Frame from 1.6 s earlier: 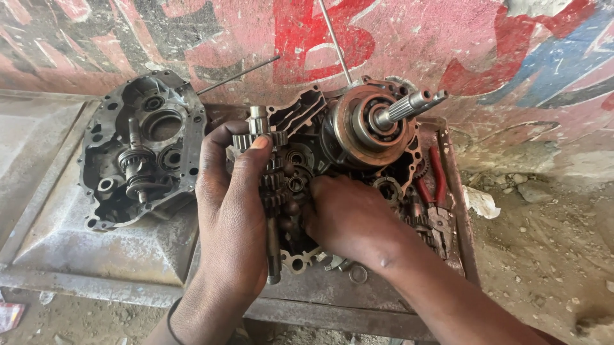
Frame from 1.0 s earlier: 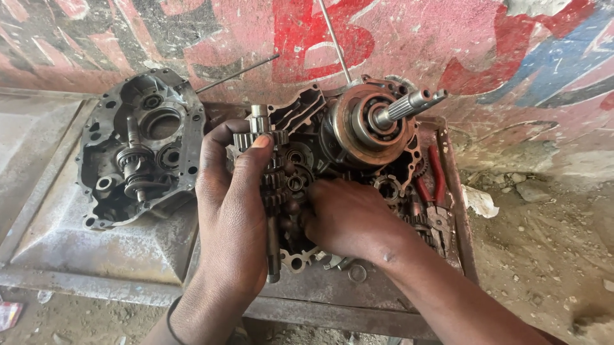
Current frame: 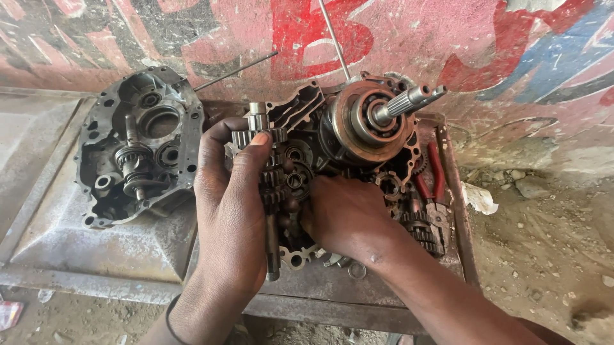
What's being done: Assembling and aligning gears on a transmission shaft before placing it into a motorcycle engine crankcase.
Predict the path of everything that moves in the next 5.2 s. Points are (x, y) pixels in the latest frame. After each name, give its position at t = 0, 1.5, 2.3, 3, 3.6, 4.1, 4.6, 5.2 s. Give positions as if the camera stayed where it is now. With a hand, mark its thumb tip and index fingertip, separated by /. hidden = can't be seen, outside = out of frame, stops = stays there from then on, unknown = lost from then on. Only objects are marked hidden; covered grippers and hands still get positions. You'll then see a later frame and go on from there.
transmission shaft with stacked gears: (271, 186) (277, 188) (286, 186) (291, 187) (291, 188) (294, 188) (328, 195) (410, 183)
left hand: (258, 141)/(251, 128) (267, 145)/(262, 134) (278, 144)/(272, 137) (284, 143)/(275, 138) (282, 143)/(275, 139) (285, 144)/(277, 136) (304, 149)/(334, 141) (353, 154)/(361, 128)
right hand: (309, 213)/(319, 227) (337, 185)/(321, 197) (317, 216)/(332, 227) (307, 221)/(322, 241) (309, 221)/(314, 230) (308, 215)/(311, 226) (319, 174)/(308, 137) (445, 133)/(419, 117)

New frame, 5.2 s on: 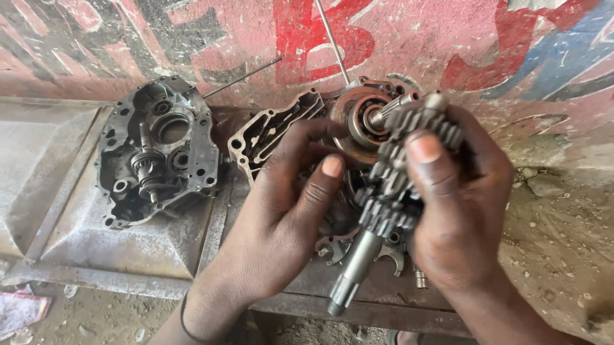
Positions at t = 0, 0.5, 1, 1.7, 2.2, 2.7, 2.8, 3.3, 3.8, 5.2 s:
transmission shaft with stacked gears: (393, 187) (535, 149) (503, 149) (487, 154) (478, 156) (477, 156) (477, 155) (475, 158) (471, 159) (468, 161)
left hand: (339, 161)/(350, 136) (325, 214)/(362, 195) (325, 205)/(348, 208) (322, 210)/(321, 222) (329, 225)/(315, 226) (328, 219)/(310, 233) (329, 218)/(311, 231) (324, 216)/(316, 228) (330, 219)/(313, 230) (316, 216)/(320, 224)
right hand: (421, 142)/(403, 125) (575, 95)/(515, 121) (537, 96)/(473, 113) (514, 103)/(461, 118) (505, 102)/(458, 127) (500, 103)/(456, 133) (499, 103)/(455, 133) (497, 101)/(454, 131) (494, 103)/(443, 124) (490, 105)/(440, 128)

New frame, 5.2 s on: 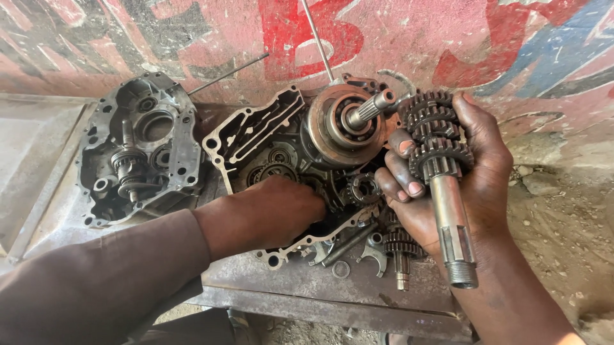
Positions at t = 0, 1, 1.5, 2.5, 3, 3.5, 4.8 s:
transmission shaft with stacked gears: (439, 160) (424, 172) (354, 201) (294, 200) (283, 198) (309, 210) (314, 216)
left hand: (297, 214)/(302, 222) (304, 201)/(327, 208) (325, 173)/(324, 160) (287, 159)/(305, 178) (270, 152)/(294, 169) (311, 174)/(331, 174) (311, 161)/(341, 183)
right hand: (462, 102)/(412, 126) (448, 111)/(388, 125) (363, 143)/(357, 147) (329, 180)/(312, 148) (319, 177)/(317, 171) (350, 147)/(350, 137) (336, 173)/(334, 137)

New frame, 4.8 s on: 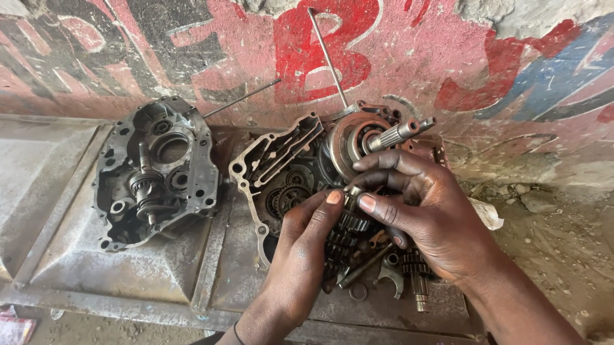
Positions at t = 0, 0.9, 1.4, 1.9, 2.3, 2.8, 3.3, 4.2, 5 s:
transmission shaft with stacked gears: (342, 243) (343, 248) (341, 246) (341, 249) (343, 251) (342, 251) (344, 252) stops
left hand: (338, 190)/(366, 210) (329, 189)/(362, 204) (327, 191)/(358, 198) (323, 190)/(350, 206) (338, 196)/(343, 231) (338, 198)/(367, 202) (340, 201)/(335, 236) (333, 196)/(371, 205) (336, 199)/(373, 184)
right hand: (361, 201)/(356, 166) (368, 208)/(358, 186) (368, 211)/(358, 183) (370, 216)/(353, 185) (374, 214)/(352, 188) (367, 215)/(350, 184) (368, 219)/(347, 198) (370, 222)/(340, 201) (373, 220)/(345, 199)

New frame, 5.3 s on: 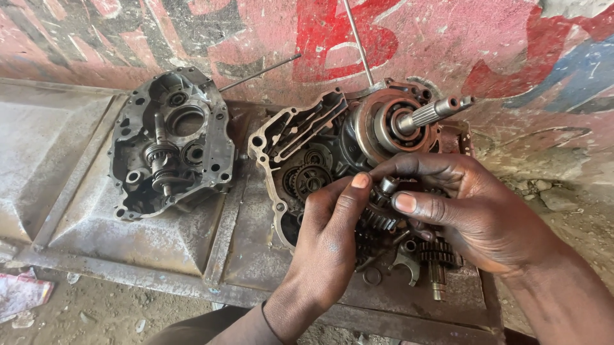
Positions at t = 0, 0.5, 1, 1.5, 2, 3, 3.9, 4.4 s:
transmission shaft with stacked gears: (371, 236) (372, 238) (367, 239) (369, 237) (354, 228) (360, 221) (367, 227) (364, 229)
small steel pinion gear: hidden hidden hidden hidden hidden (415, 175) (381, 182) (379, 187)
left hand: (366, 175)/(404, 164) (369, 177)/(405, 174) (361, 184)/(378, 209) (362, 180)/(353, 217) (347, 182)/(364, 200) (355, 176)/(357, 205) (352, 173)/(383, 195) (349, 171)/(384, 196)
right hand: (398, 203)/(366, 179) (401, 205)/(368, 184) (393, 209)/(367, 191) (394, 207)/(379, 183) (396, 192)/(380, 191) (403, 190)/(406, 168) (392, 189)/(366, 165) (396, 183)/(364, 170)

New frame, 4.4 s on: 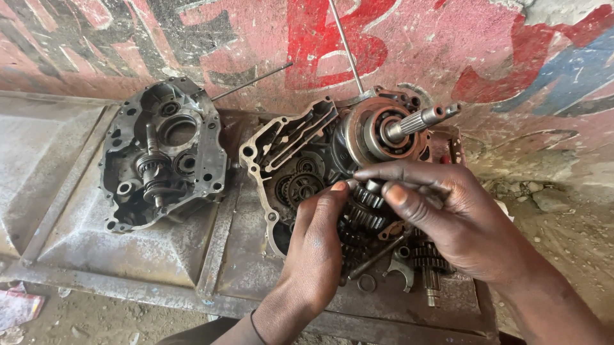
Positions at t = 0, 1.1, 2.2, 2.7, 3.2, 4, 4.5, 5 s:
transmission shaft with stacked gears: (355, 239) (351, 243) (356, 243) (357, 249) (354, 248) (339, 236) stops
small steel pinion gear: (368, 197) (364, 204) (372, 191) (373, 195) (369, 196) (349, 184) (348, 183) (353, 184)
left hand: (339, 181)/(375, 205) (342, 177)/(391, 170) (343, 192)/(375, 203) (350, 191)/(389, 170) (342, 189)/(382, 216) (334, 172)/(345, 185) (331, 172)/(352, 188) (335, 172)/(359, 197)
right hand: (385, 193)/(354, 180) (385, 199)/(346, 179) (390, 186)/(355, 168) (388, 190)/(348, 171) (384, 190)/(344, 176) (370, 200)/(337, 157) (350, 244)/(340, 154) (353, 231)/(351, 159)

